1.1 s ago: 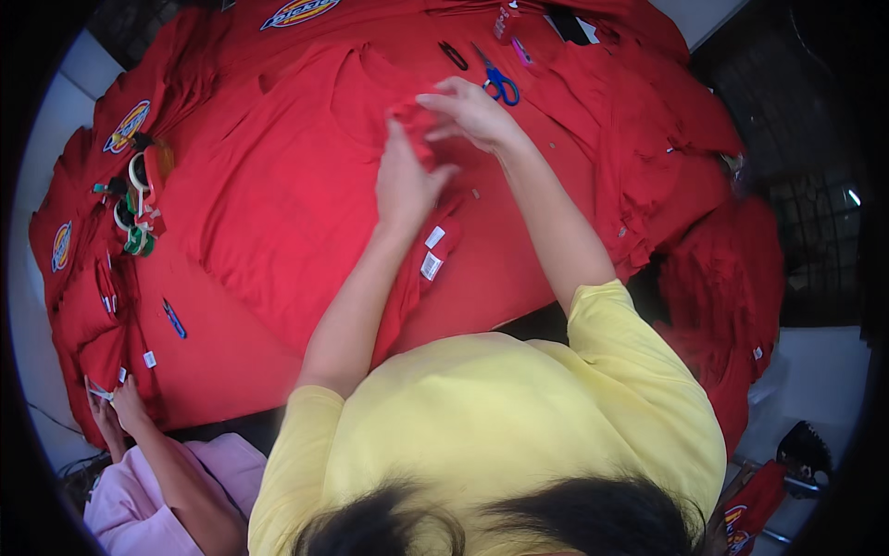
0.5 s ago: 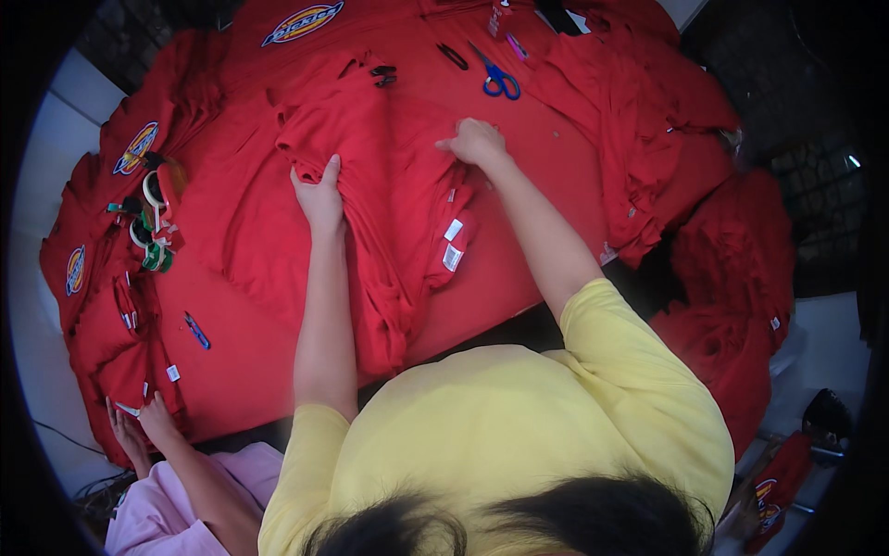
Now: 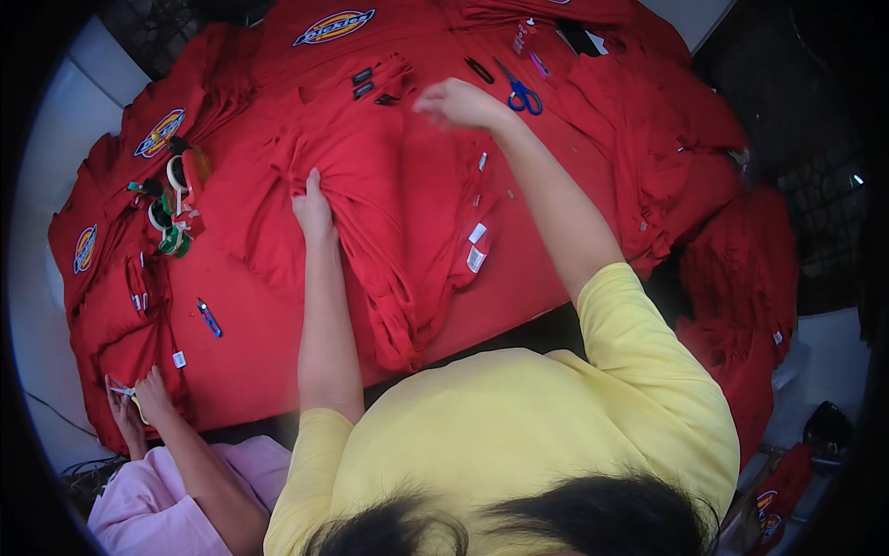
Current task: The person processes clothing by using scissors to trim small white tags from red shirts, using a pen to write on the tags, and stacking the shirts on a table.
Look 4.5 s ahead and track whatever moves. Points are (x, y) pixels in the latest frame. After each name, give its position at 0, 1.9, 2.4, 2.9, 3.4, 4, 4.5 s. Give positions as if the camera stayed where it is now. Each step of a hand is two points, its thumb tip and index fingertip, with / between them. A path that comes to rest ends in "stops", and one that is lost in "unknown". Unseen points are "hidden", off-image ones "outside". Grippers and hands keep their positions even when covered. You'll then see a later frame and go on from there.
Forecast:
stack of red shirts: (354, 202) (373, 203) (364, 204) (363, 205) (353, 215) (316, 139) (434, 83)
left hand: (316, 169)/(308, 167) (371, 356)/(381, 347) (347, 429)/(357, 424) (351, 428)/(362, 423) (350, 439)/(364, 436) (331, 159)/(336, 147) (351, 205)/(319, 195)
right hand: (414, 105)/(417, 112) (458, 228)/(430, 230) (452, 227)/(425, 230) (454, 225)/(426, 230) (404, 219)/(392, 223) (306, 39)/(286, 49) outside

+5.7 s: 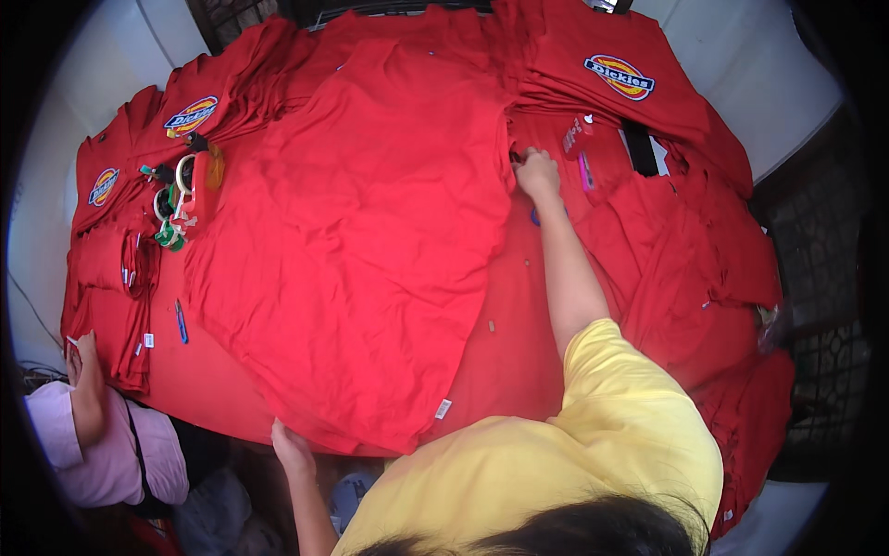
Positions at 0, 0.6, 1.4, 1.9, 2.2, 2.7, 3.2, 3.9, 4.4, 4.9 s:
stack of red shirts: (364, 243) (358, 244) (366, 258) (363, 252) (358, 260) (344, 275) (349, 266) (333, 253) (331, 274) (344, 289)
blue-handled scissors: (535, 217) (535, 217) (535, 217) (547, 213) (553, 231) (542, 325) (466, 391) (335, 415) (344, 419) (568, 285)
left hand: (276, 411)/(286, 393) (321, 400)/(312, 381) (251, 382)/(251, 375) (276, 355)/(248, 351) (270, 364)/(268, 364) (337, 397)/(324, 403) (221, 306)/(246, 295) (285, 340)/(291, 325) (276, 366)/(278, 348) (362, 454)/(351, 418)
right hand: (512, 160)/(522, 152) (503, 130)/(504, 146) (538, 185)/(542, 173) (548, 211)/(557, 201) (558, 230)/(567, 224) (556, 323)/(570, 301) (486, 386)/(501, 353) (374, 433)/(378, 392) (388, 437)/(382, 394) (572, 296)/(582, 279)

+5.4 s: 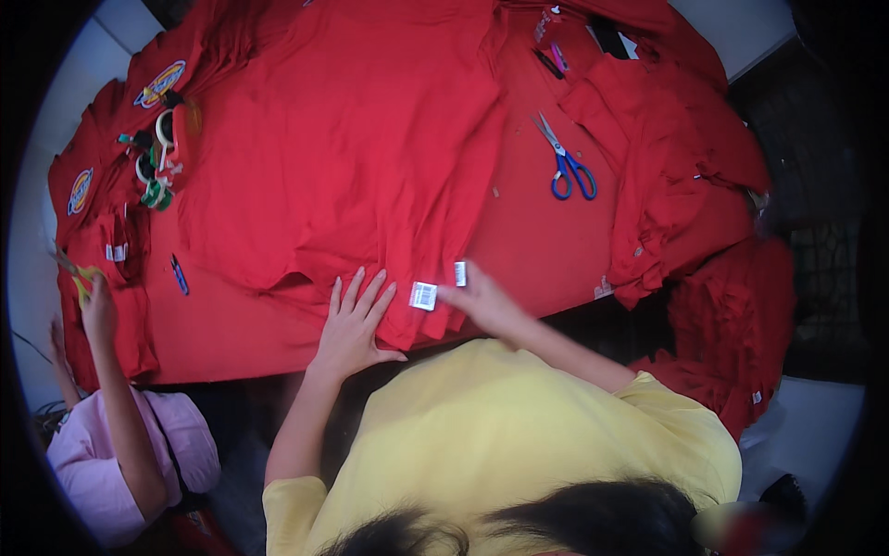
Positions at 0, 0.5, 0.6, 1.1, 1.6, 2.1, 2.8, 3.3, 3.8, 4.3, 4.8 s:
stack of red shirts: (354, 153) (376, 121) (345, 132) (358, 102) (358, 102) (358, 102) (358, 102) (358, 102) (350, 123) (324, 146) (318, 146)
pink pen: (558, 57) (558, 57) (558, 57) (548, 59) (535, 61) (464, 260) (475, 253) (496, 255) (507, 40) (370, 46) (355, 119)
left hand: (401, 359)/(389, 288) (321, 260)/(309, 231) (271, 252)/(278, 237) (317, 237)/(303, 208) (323, 225)/(303, 193) (316, 218)/(310, 190) (323, 222)/(320, 193) (334, 236)/(329, 203) (336, 241)/(331, 211) (330, 251)/(326, 222) (337, 243)/(333, 217)
right hand: (446, 273)/(447, 258) (474, 161)/(432, 187) (505, 92)/(489, 99) (557, 54)/(562, 54) (536, 89)/(535, 93) (446, 272)/(458, 271) (463, 260)/(474, 263) (480, 257)/(484, 257) (500, 37)/(506, 54) (391, 49)/(379, 33) (370, 102)/(345, 90)

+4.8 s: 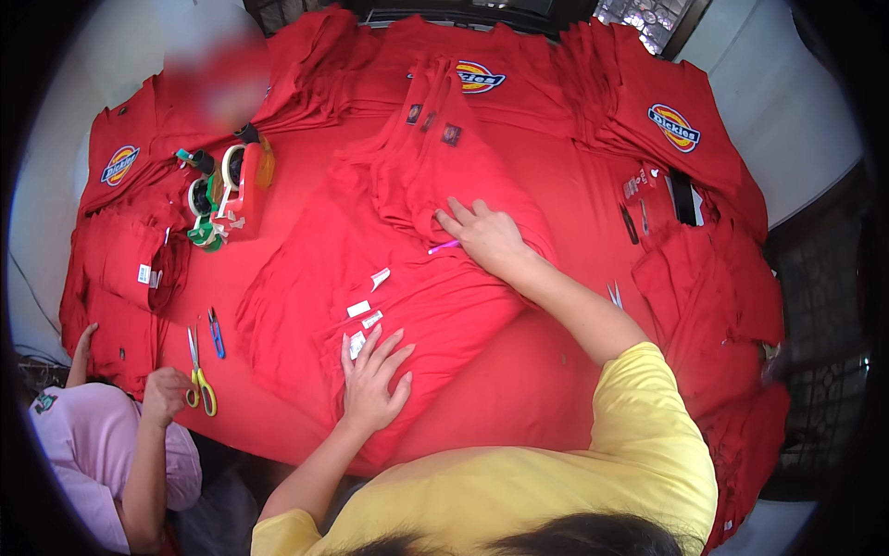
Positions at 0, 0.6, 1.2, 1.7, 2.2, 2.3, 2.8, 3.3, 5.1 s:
stack of red shirts: (403, 264) (462, 234) (462, 234) (462, 234) (462, 234) (462, 234) (462, 234) (462, 234) (417, 266)
pink pen: (446, 246) (616, 177) (555, 373) (555, 372) (558, 369) (558, 368) (560, 370) (558, 375) (404, 332)
left hand: (407, 376)/(409, 350) (397, 372)/(401, 343) (378, 338)/(383, 299) (366, 287)/(365, 262) (360, 279)/(360, 258) (360, 279)/(359, 258) (361, 282)/(361, 260) (362, 288)/(364, 266) (344, 327)/(349, 329)
right hand: (466, 232)/(444, 210) (603, 189)/(618, 187) (550, 396)/(559, 381) (550, 393)/(558, 381) (553, 390)/(560, 380) (553, 390)/(560, 380) (553, 387)/(561, 380) (553, 390)/(560, 383) (368, 322)/(368, 329)

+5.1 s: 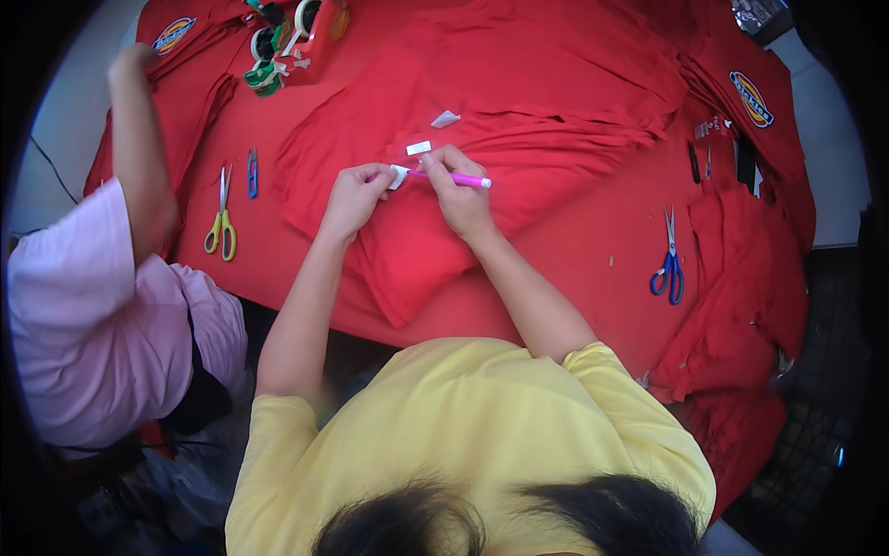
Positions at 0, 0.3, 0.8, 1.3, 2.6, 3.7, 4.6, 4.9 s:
pink pen: (460, 178) (454, 178) (542, 241) (484, 207) (508, 213) (490, 211) (499, 212) (491, 207)
pink pen cap: hidden hidden (410, 192) (398, 186) hidden (399, 184) (392, 148) (394, 171)
left hand: (393, 171)/(398, 177) (389, 175)/(398, 181) (430, 190)/(414, 182) (423, 183)/(416, 181) (435, 184)/(442, 191) (424, 181)/(422, 182) (408, 143)/(402, 133) (422, 169)/(417, 169)
right hand: (424, 159)/(422, 168) (419, 161)/(420, 161) (534, 223)/(511, 206) (456, 185)/(452, 185) (477, 183)/(478, 172) (462, 188)/(460, 188) (470, 185)/(463, 176) (463, 180)/(457, 177)

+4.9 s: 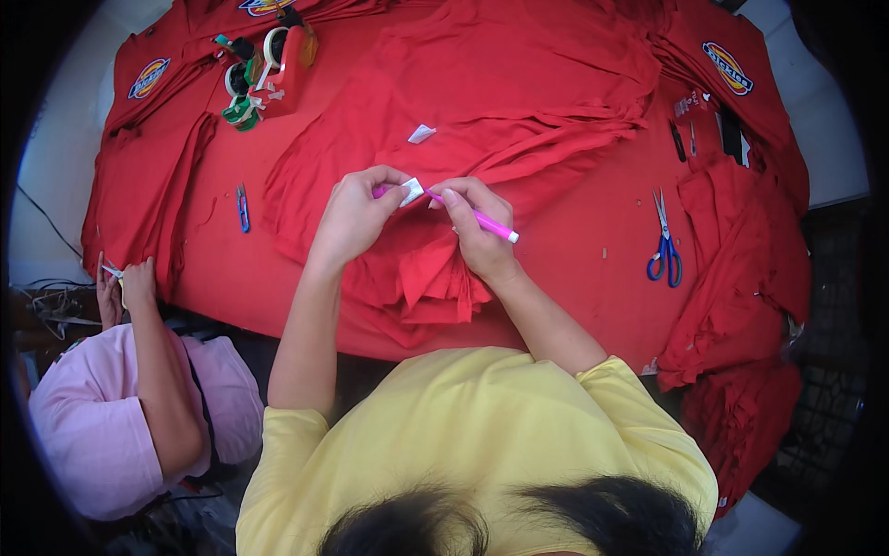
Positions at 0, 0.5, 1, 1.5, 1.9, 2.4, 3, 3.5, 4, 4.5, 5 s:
stack of red shirts: (465, 146) (465, 145) (466, 133) (465, 139) (465, 141) (468, 144) (466, 151) (468, 154) (512, 201) (475, 203) (471, 227)
pink pen: (476, 217) (482, 224) (508, 204) (503, 200) (507, 215) (503, 195) (553, 235) (569, 262) (644, 358) (602, 371) (725, 277)
pink pen cap: (379, 192) (436, 251) (422, 215) (408, 179) (421, 150) (421, 161) hidden hidden (447, 301) hidden hidden
left hand: (405, 188)/(401, 187) (452, 249)/(453, 244) (422, 131)/(417, 133) (432, 171)/(437, 175) (434, 138)/(423, 130) (443, 155)/(446, 161) (413, 161)/(401, 147) (374, 173)/(357, 163) (500, 312)/(483, 299) (565, 366)/(566, 353) (328, 44)/(310, 33)
right hand: (446, 194)/(440, 192) (460, 211)/(464, 186) (482, 183)/(477, 172) (474, 177)/(476, 163) (480, 196)/(486, 176) (476, 171)/(474, 160) (536, 224)/(533, 193) (557, 255)/(551, 223) (659, 359)/(650, 326) (581, 360)/(598, 347) (694, 249)/(703, 226)

